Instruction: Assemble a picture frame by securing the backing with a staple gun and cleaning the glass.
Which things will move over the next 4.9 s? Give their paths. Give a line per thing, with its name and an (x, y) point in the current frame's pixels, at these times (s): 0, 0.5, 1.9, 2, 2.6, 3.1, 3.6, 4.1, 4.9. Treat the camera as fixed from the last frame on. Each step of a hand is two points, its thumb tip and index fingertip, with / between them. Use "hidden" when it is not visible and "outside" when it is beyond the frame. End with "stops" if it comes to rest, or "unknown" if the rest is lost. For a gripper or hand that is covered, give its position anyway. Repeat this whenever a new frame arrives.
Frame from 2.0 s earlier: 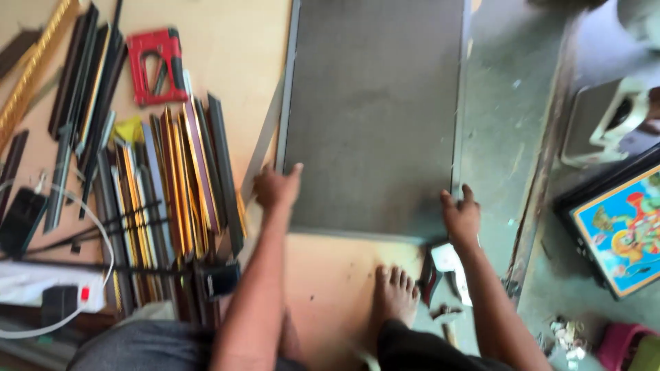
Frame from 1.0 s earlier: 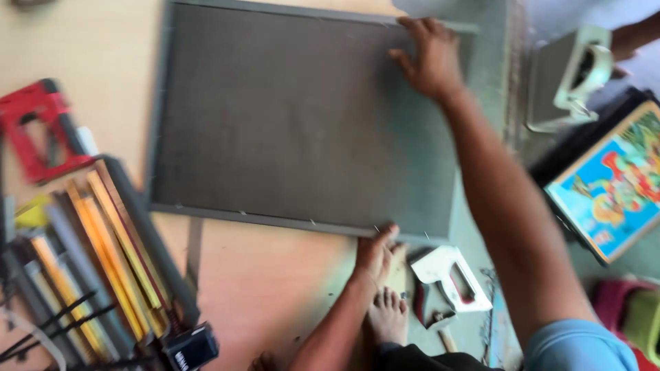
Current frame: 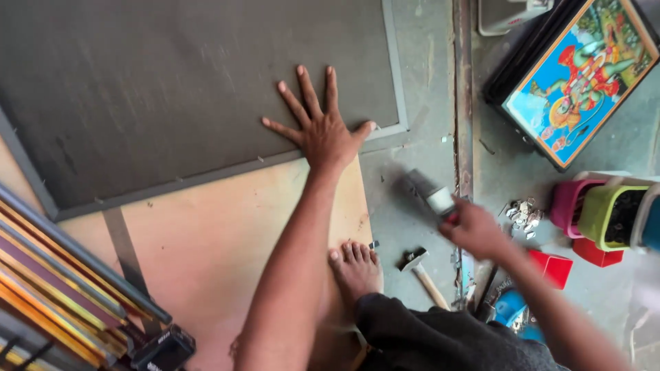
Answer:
silver staple gun with red grip: (433, 198) (436, 115) (434, 36) (423, 18) (436, 12) (430, 16) outside (371, 170) (294, 188)
left hand: (373, 130)/(333, 68) (380, 131)/(329, 69) (330, 75)/outside (321, 72)/outside (322, 63)/outside (322, 68)/outside (325, 73)/outside (294, 66)/(271, 17) (171, 142)/(217, 145)
right hand: (439, 227)/(447, 208) (452, 134)/(463, 126) (436, 67)/(466, 70) (427, 46)/(459, 55) (454, 35)/(482, 35) (438, 41)/(472, 34) (458, 5)/(465, 4) (386, 171)/(370, 161) (364, 203)/(349, 206)

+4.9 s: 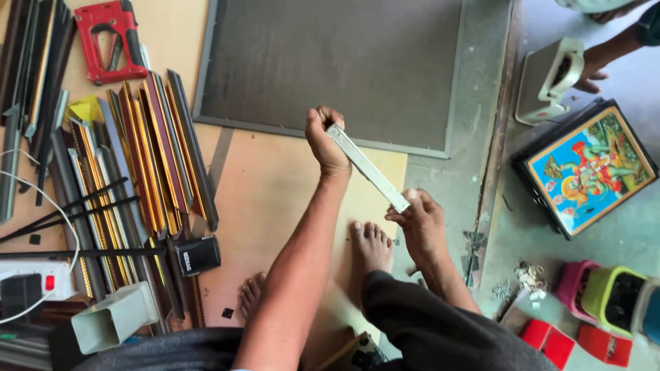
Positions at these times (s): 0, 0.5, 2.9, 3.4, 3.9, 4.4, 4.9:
silver staple gun with red grip: (367, 169) (347, 154) (397, 170) stops
blue and white staple box: hidden hidden outside (378, 203) (405, 189) (363, 206) (289, 203)
left hand: (312, 111)/(333, 124) (291, 104)/(312, 115) outside (336, 231)/(348, 186) (352, 218)/(363, 173) (320, 235)/(330, 191) (262, 229)/(262, 192)
right hand: (413, 193)/(399, 197) (432, 215)/(429, 217) (360, 180)/(345, 171) (371, 182)/(345, 185) (353, 197)/(342, 195) (351, 194)/(349, 195) (349, 192)/(358, 182)

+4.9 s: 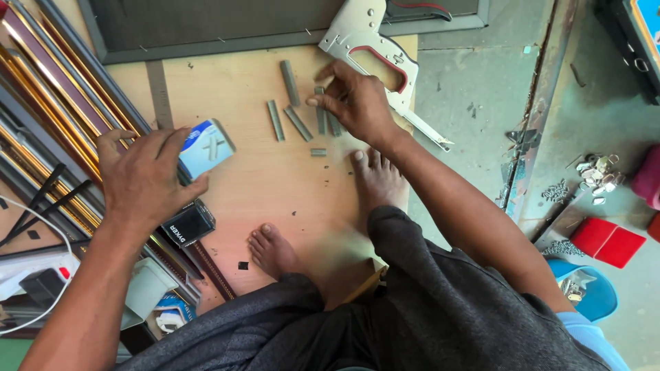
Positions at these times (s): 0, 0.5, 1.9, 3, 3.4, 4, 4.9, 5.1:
silver staple gun with red grip: (371, 52) (371, 52) (371, 52) (399, 95) (390, 92) (367, 92) (374, 130) (339, 151)
blue and white staple box: (206, 148) (214, 147) (151, 165) (191, 172) stops
bunch of staple strips: (301, 113) (298, 105) (232, 191) stops
left hand: (205, 178)/(187, 132) (209, 176)/(195, 127) (203, 153)/(194, 125) (384, 104)/(372, 84) (385, 105)/(375, 83) (340, 96)/(334, 78) (338, 78)/(346, 84) (288, 39)/(316, 88)
right hand: (311, 101)/(325, 82) (305, 121)/(314, 106) (276, 171)/(266, 146) (443, 91)/(446, 68) (415, 105)/(410, 74) (576, 109)/(567, 97) (411, 177)/(389, 162) (386, 212)/(371, 184)

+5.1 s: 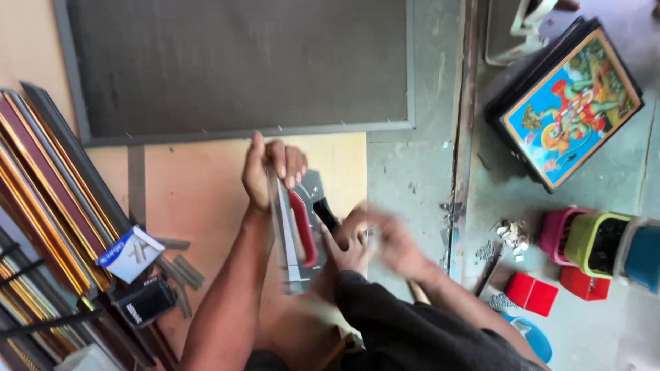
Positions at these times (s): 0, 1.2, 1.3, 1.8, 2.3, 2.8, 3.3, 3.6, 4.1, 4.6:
silver staple gun with red grip: (299, 227) (449, 69) (448, 67) (453, 66) (476, 21) outside outside outside (468, 17) (473, 16)
left hand: (256, 137)/(279, 175) (371, 92)/(344, 20) (372, 91)/(344, 20) (374, 91)/(346, 17) (369, 85)/(344, 15) (372, 80)/(341, 7) (373, 78)/(343, 3) (373, 73)/outside stops
right hand: (343, 282)/(328, 256) (452, 79)/(476, 84) (454, 77)/(477, 77) (452, 80)/(475, 83) (472, 25)/(495, 36) outside outside outside (463, 22)/(489, 35) (467, 25)/(488, 33)

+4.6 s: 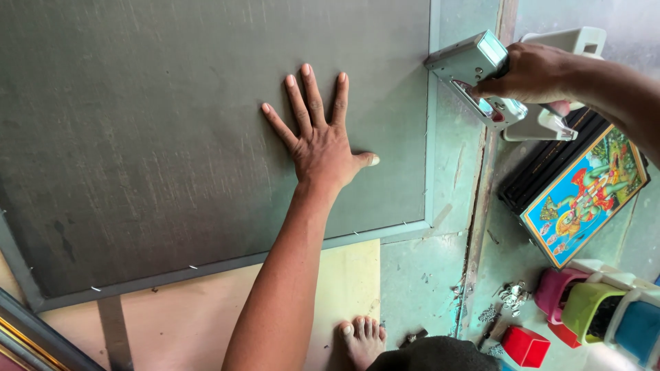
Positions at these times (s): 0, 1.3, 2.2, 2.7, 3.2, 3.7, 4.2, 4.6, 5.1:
silver staple gun with red grip: (477, 78) outside (485, 362) stops
small wooden-handled hammer: (419, 348) (419, 348) (417, 345) (467, 291) (460, 251) (425, 215) (421, 209) (451, 152) (468, 77)
left hand: (376, 161)/(341, 72) (354, 290)/(341, 239) (351, 289)/(342, 240) (433, 255)/(446, 241) (447, 285)/(432, 261) (408, 244)/(412, 194) (406, 240)/(412, 191) (396, 219)/(405, 153) (388, 175)/(395, 98)
right hand: (475, 95)/(495, 99) outside outside (476, 348)/(481, 339) (482, 314)/(487, 299) (465, 272)/(476, 254) (458, 265)/(466, 247) (478, 221)/(495, 201) (489, 137)/(505, 111)

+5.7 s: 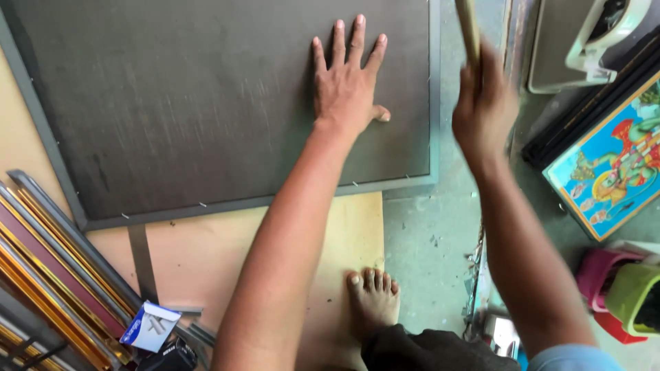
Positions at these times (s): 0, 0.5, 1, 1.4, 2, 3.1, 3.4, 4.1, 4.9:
large grey picture frame with dark backing: (232, 82) (232, 82) (273, 78) (282, 90) (236, 93) (247, 120) stops
small wooden-handled hammer: (467, 26) (450, 67) outside outside outside (415, 218) (407, 209) (407, 130) (374, 105)
left hand: (382, 120)/(382, 36) (120, 127)/(40, 119) (89, 172)/(78, 176) (294, 283)/(297, 258) (318, 264)/(317, 253) (377, 215)/(348, 139) (375, 212)/(347, 135) (363, 165)/(347, 91) (436, 247)/(415, 164)
right hand: (469, 66)/(479, 39) (445, 109)/(449, 109) (507, 42)/(509, 52) outside (386, 37)/(388, 29) (433, 248)/(434, 229) (427, 238)/(426, 217) (430, 166)/(427, 142) (414, 148)/(401, 110)

